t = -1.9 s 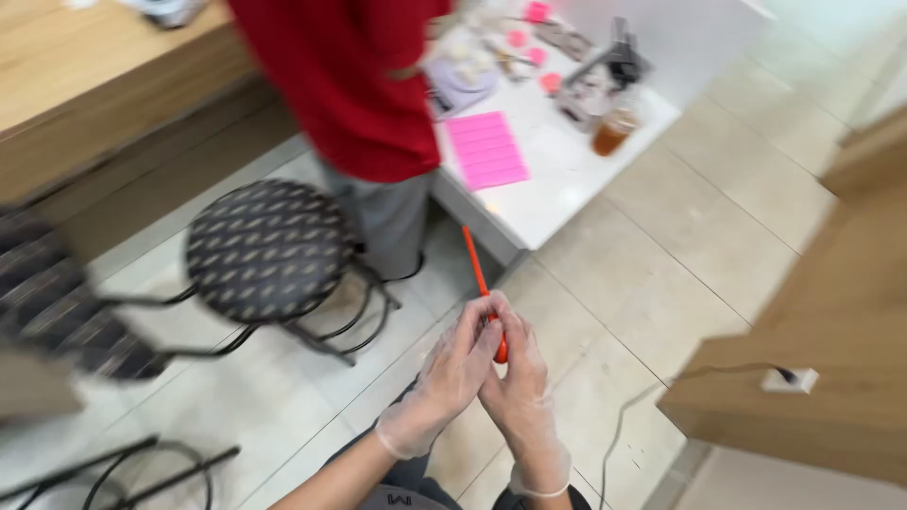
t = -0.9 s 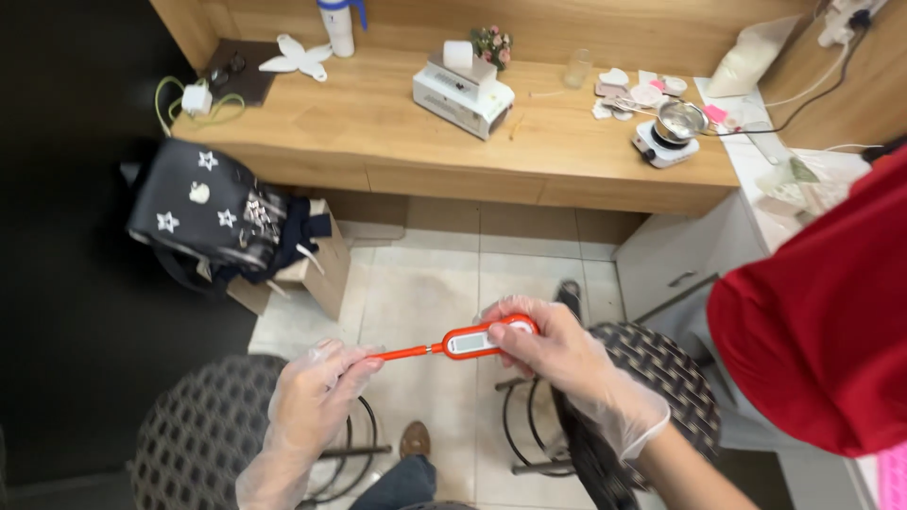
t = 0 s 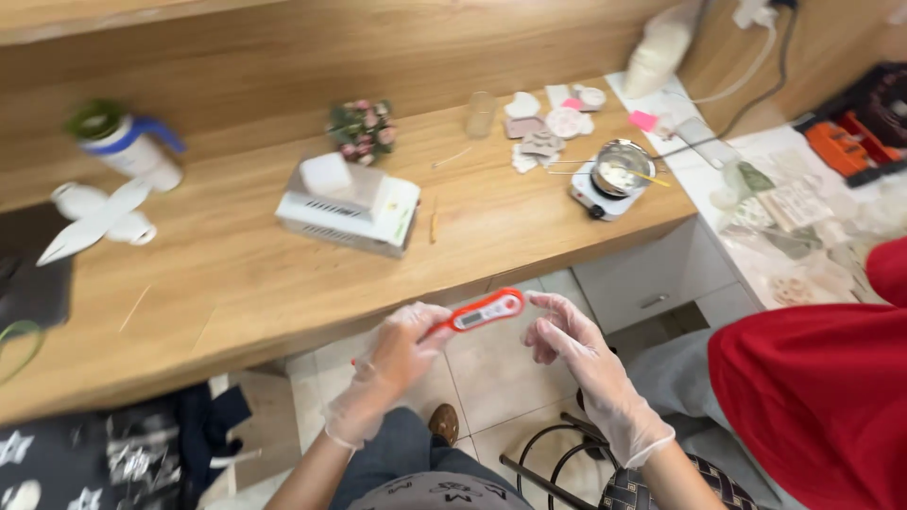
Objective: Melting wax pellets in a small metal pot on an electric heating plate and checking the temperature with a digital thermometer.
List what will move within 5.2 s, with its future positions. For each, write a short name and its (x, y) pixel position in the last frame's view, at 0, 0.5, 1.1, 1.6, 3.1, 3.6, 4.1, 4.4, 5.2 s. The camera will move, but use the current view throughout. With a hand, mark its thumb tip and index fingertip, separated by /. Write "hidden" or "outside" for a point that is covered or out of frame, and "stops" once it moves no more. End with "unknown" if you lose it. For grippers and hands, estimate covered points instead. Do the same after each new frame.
red digital thermometer: (456, 322) (382, 243) (394, 156) (394, 156) (394, 156) (394, 156) (394, 156) (394, 156) hidden
gold stirring spoon: (641, 176) (641, 176) (641, 176) (641, 176) (641, 176) (569, 95) (545, 92) (537, 102) (539, 81)
left hand: (449, 330)/(454, 317) (410, 291)/(406, 294) (382, 240)/(377, 232) (368, 234)/(370, 236) (497, 130)/(525, 123) (509, 127)/(509, 137) (464, 191)/(464, 157) (469, 188)/(463, 160) (468, 190)/(470, 163)
right hand: (542, 324)/(525, 298) (527, 296)/(516, 293) (521, 297)/(508, 295) (516, 292)/(504, 292) (571, 163)/(579, 151) (559, 144)/(559, 133) (546, 143)/(539, 141) stops

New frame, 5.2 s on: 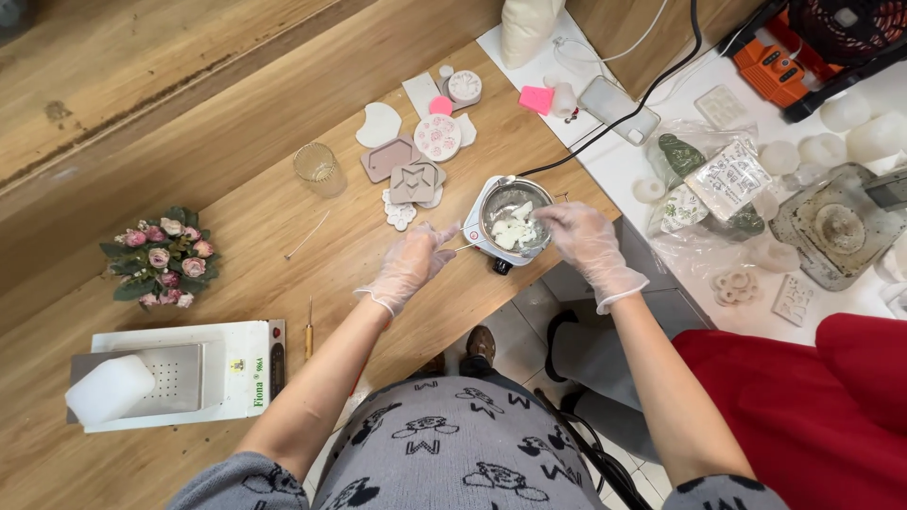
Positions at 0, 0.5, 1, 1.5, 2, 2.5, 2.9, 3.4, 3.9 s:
gold stirring spoon: (530, 215) (540, 227) (549, 207) (551, 218) (548, 217) (540, 228) (552, 209) (545, 217) (545, 221)
right hand: (548, 219)/(535, 217) (550, 236)/(540, 232) (558, 220)/(547, 218) (557, 224)/(548, 220) (569, 229)/(557, 222) (554, 235)/(545, 231) (563, 218)/(553, 215) (557, 227)/(548, 225) (559, 224)/(551, 224)

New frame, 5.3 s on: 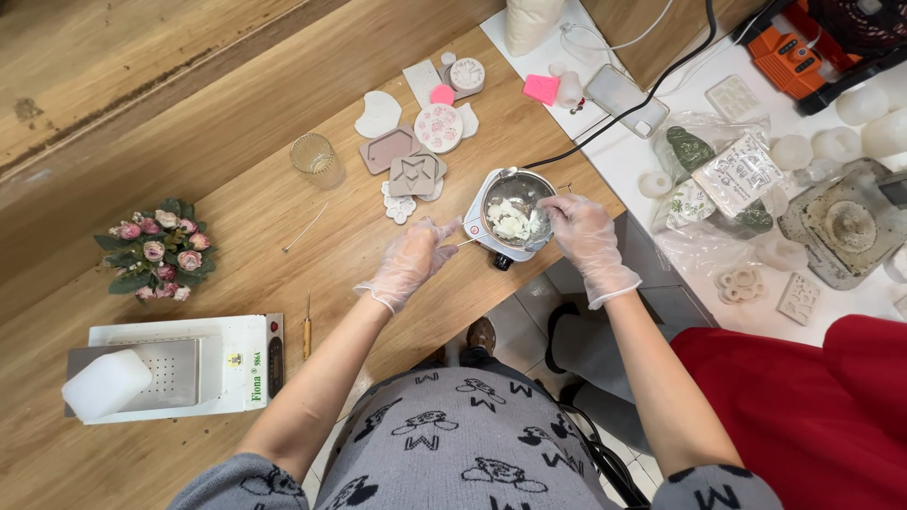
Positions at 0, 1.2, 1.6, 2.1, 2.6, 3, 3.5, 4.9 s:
gold stirring spoon: (539, 208) (523, 210) (533, 208) (518, 211) (531, 206) (522, 213) (530, 205) (534, 214)
right hand: (550, 211)/(539, 209) (532, 218)/(523, 219) (548, 215)/(537, 216) (534, 223)/(523, 222) (544, 213)/(536, 214) (538, 218)/(525, 218) (542, 214)/(532, 213) (549, 219)/(538, 221)

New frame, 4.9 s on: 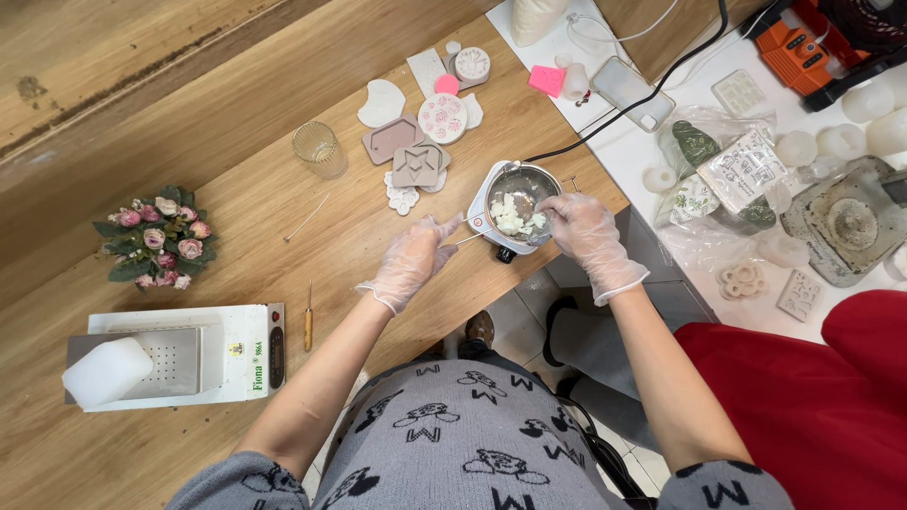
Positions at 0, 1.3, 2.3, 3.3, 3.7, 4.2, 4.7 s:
gold stirring spoon: (539, 208) (544, 217) (535, 212) (558, 204) (552, 213) (551, 208) (546, 218)
right hand: (553, 214)/(542, 215) (562, 219)/(552, 216) (545, 216)/(537, 218) (573, 205)/(565, 202) (571, 211)/(561, 206) (565, 213)/(556, 208) (555, 224)/(546, 222)

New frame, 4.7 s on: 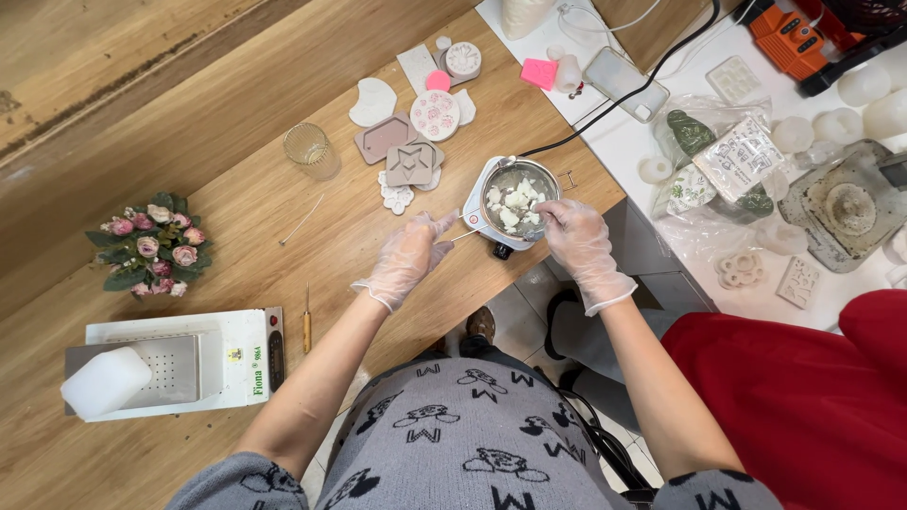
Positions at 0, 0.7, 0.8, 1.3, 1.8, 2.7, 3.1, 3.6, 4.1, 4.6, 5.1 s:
gold stirring spoon: (539, 211) (528, 207) (524, 214) (530, 215) (542, 202) (519, 206) (521, 205) (522, 204) (525, 200) (526, 200) (539, 198)
right hand: (549, 217)/(539, 215) (539, 209)/(531, 213) (538, 217)/(530, 219) (541, 217)/(531, 217) (561, 205)/(548, 201) (536, 208)/(522, 207) (536, 207)/(526, 205) (542, 206)/(531, 208) (548, 202)/(535, 200) (545, 200)/(533, 199) (558, 204)/(550, 198)

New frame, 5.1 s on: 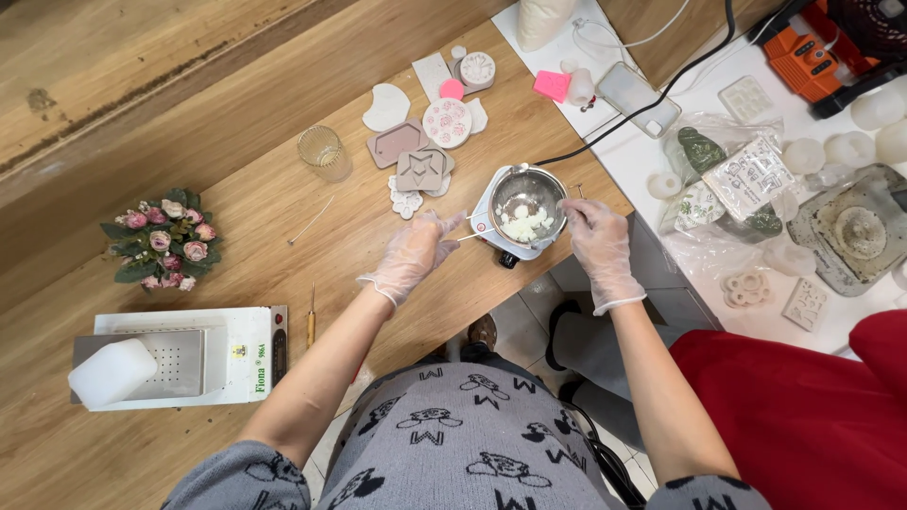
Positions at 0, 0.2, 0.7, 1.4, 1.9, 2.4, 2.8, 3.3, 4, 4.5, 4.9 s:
gold stirring spoon: (554, 204) (555, 205) (565, 223) (565, 223) (565, 223) (565, 223) (565, 210) (556, 206) (559, 208) (548, 216) (569, 201)
left hand: (457, 249)/(465, 217) (456, 246)/(465, 216) (473, 221)/(465, 195) (651, 493)/outside (655, 449)/(654, 470) (517, 240)/(527, 231) (446, 249)/(435, 207) (458, 255)/(464, 221) stops
right hand: (569, 212)/(561, 207) (569, 212)/(560, 206) (603, 199)/(610, 190) (380, 281)/(399, 328) (395, 305)/(394, 341) (620, 214)/(616, 210) (573, 221)/(587, 211) (575, 211)/(581, 204) (572, 218)/(562, 214) (558, 221)/(550, 219) (581, 212)/(573, 210)

